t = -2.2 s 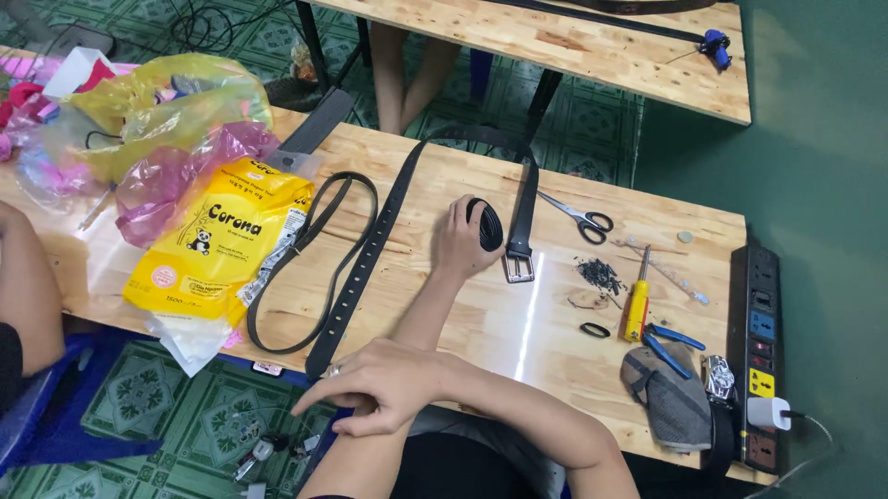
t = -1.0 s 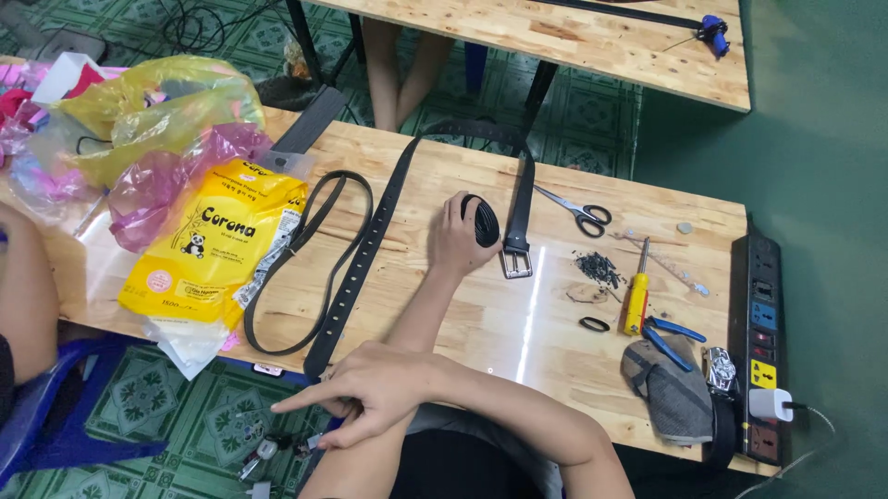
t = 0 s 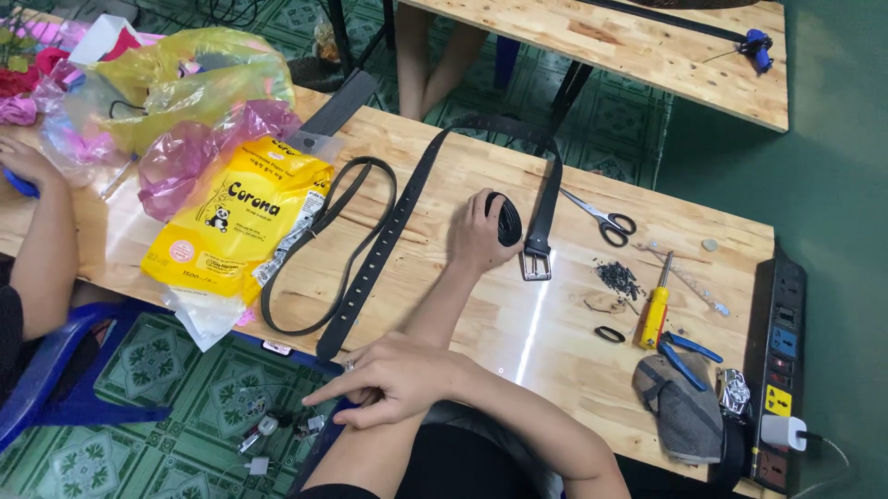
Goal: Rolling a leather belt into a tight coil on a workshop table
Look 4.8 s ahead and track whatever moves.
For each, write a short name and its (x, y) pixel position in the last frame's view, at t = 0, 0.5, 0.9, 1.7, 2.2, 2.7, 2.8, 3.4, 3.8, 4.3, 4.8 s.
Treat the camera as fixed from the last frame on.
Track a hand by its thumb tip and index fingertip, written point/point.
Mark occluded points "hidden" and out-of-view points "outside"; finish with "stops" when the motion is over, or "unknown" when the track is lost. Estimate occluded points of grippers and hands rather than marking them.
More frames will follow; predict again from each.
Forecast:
right hand: (338, 423)/(306, 402) (348, 416)/(316, 398) (352, 401)/(328, 393) (362, 411)/(346, 417) (380, 434)/(383, 421) (371, 435)/(393, 419) (373, 433)/(396, 420) (382, 428)/(420, 415) (387, 431)/(428, 417) (394, 426)/(407, 417) (388, 450)/(397, 434)

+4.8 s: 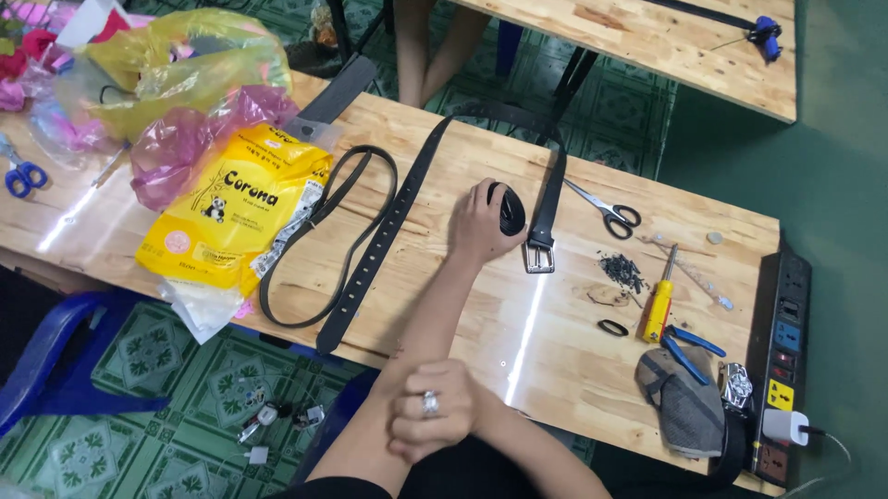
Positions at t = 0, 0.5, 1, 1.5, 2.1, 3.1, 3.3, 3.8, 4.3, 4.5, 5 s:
coiled black leather belt: (508, 209) (509, 210) (513, 224) (526, 255) (537, 275) (545, 284) (544, 283) (544, 284) (532, 289) stops
left hand: (526, 231)/(504, 188) (526, 232)/(505, 188) (532, 245)/(514, 198) (540, 288)/(532, 230) (542, 289)/(549, 239) (550, 271)/(553, 238) (550, 269)/(553, 240) (552, 266)/(555, 251) (546, 256)/(551, 249) (548, 256)/(552, 250) (551, 258)/(550, 241)
right hand: (388, 445)/(397, 428) (412, 431)/(436, 414) (552, 278)/(560, 283) (515, 300)/(565, 242) (516, 307)/(573, 246) (518, 300)/(571, 250) (517, 299)/(569, 251) (517, 300)/(567, 251) (508, 305)/(552, 254) (507, 303)/(551, 251) (516, 304)/(565, 248)

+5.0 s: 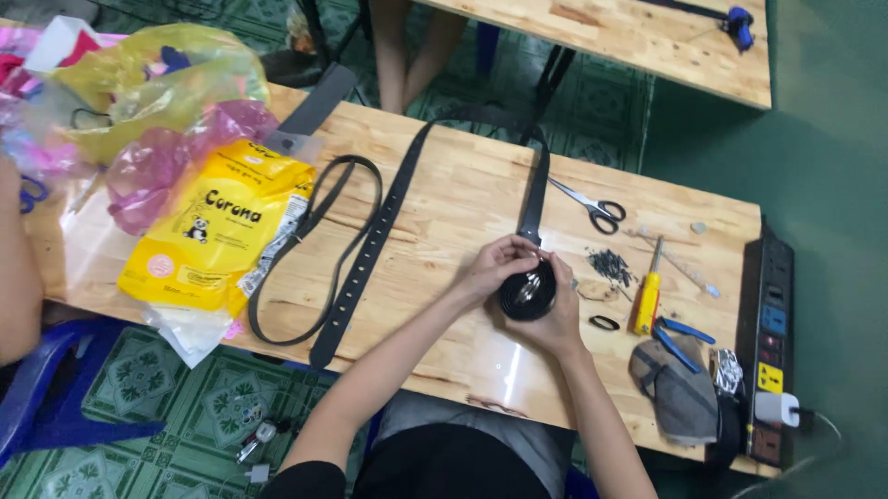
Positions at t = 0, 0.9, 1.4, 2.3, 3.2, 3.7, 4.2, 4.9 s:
coiled black leather belt: (527, 291) (521, 292) (521, 292) (520, 290) (519, 288) (517, 287) (526, 289) (545, 280)
left hand: (541, 262)/(539, 245) (537, 261)/(543, 259) (539, 260)/(542, 257) (536, 255)/(540, 253) (536, 256)/(540, 252) (531, 253)/(538, 251) (543, 262)/(547, 250) (565, 308)/(566, 248)
right hand: (509, 311)/(554, 253) (504, 306)/(544, 258) (505, 311)/(554, 257) (504, 310)/(550, 254) (501, 307)/(543, 250) (500, 311)/(544, 252) (509, 311)/(555, 253) (515, 300)/(578, 247)

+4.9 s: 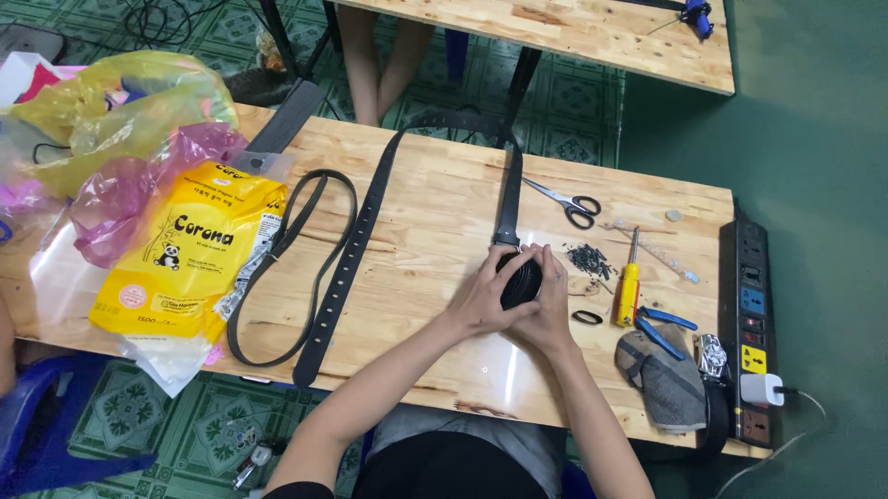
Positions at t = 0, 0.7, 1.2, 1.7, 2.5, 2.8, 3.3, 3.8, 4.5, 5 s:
coiled black leather belt: (519, 280) (505, 278) (507, 280) (506, 279) (505, 277) (510, 277) (515, 275) (504, 282) (501, 289) (503, 291)
left hand: (540, 307)/(536, 247) (509, 272)/(521, 245) (504, 265)/(521, 244) (508, 268)/(523, 246) (506, 261)/(520, 243) (512, 268)/(530, 247) (529, 272)/(529, 245) (521, 261)/(522, 250) (510, 256)/(514, 249) (513, 249)/(515, 246)
right hand: (493, 302)/(548, 245) (484, 311)/(527, 246) (486, 309)/(525, 251) (488, 310)/(526, 255) (485, 306)/(527, 252) (492, 308)/(534, 252) (496, 300)/(534, 255) (491, 301)/(523, 258) (479, 312)/(520, 260) (479, 309)/(522, 265)

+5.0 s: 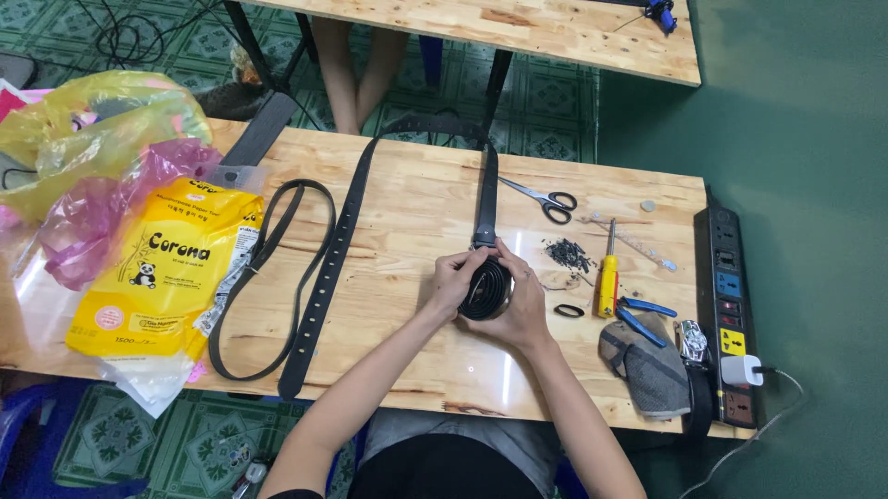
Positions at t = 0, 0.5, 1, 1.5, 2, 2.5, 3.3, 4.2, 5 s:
coiled black leather belt: (483, 290) (483, 290) (473, 298) (475, 295) (467, 303) (467, 308) (486, 287) (489, 287) (491, 282)
left hand: (491, 248)/(493, 245) (482, 248)/(488, 258) (462, 254)/(477, 269) (470, 252)/(480, 268) (470, 239)/(482, 264) (467, 247)/(473, 274) (490, 257)/(499, 251) (483, 257)/(498, 246) (484, 253)/(502, 242)
right hand: (459, 309)/(498, 263) (461, 313)/(492, 265) (456, 323)/(476, 273) (461, 320)/(479, 268) (458, 328)/(466, 278) (461, 332)/(462, 280) (466, 303)/(502, 263) (466, 304)/(508, 262) (468, 309)/(506, 251)

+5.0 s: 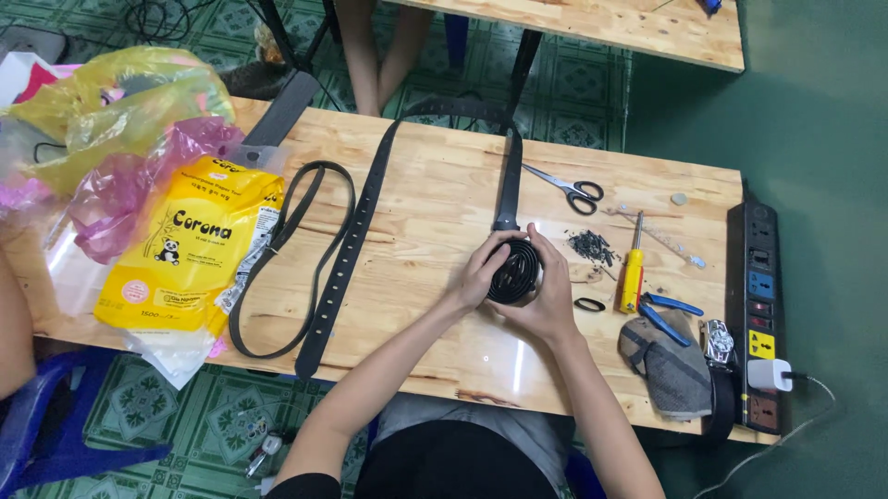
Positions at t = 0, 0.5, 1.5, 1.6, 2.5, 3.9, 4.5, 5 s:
coiled black leather belt: (512, 272) (505, 271) (506, 277) (505, 278) (506, 279) (492, 288) (546, 258) (535, 262)
left hand: (506, 242)/(524, 232) (513, 250)/(518, 234) (527, 282)/(525, 243) (526, 283)/(524, 245) (512, 245)/(517, 248) (491, 235)/(496, 260) (482, 241)/(493, 238) (500, 264)/(489, 261)
right hand: (486, 299)/(529, 241) (478, 302)/(524, 236) (479, 309)/(534, 230) (480, 308)/(526, 233) (479, 305)/(516, 243) (479, 310)/(497, 257) (518, 286)/(568, 231) (512, 295)/(556, 234)

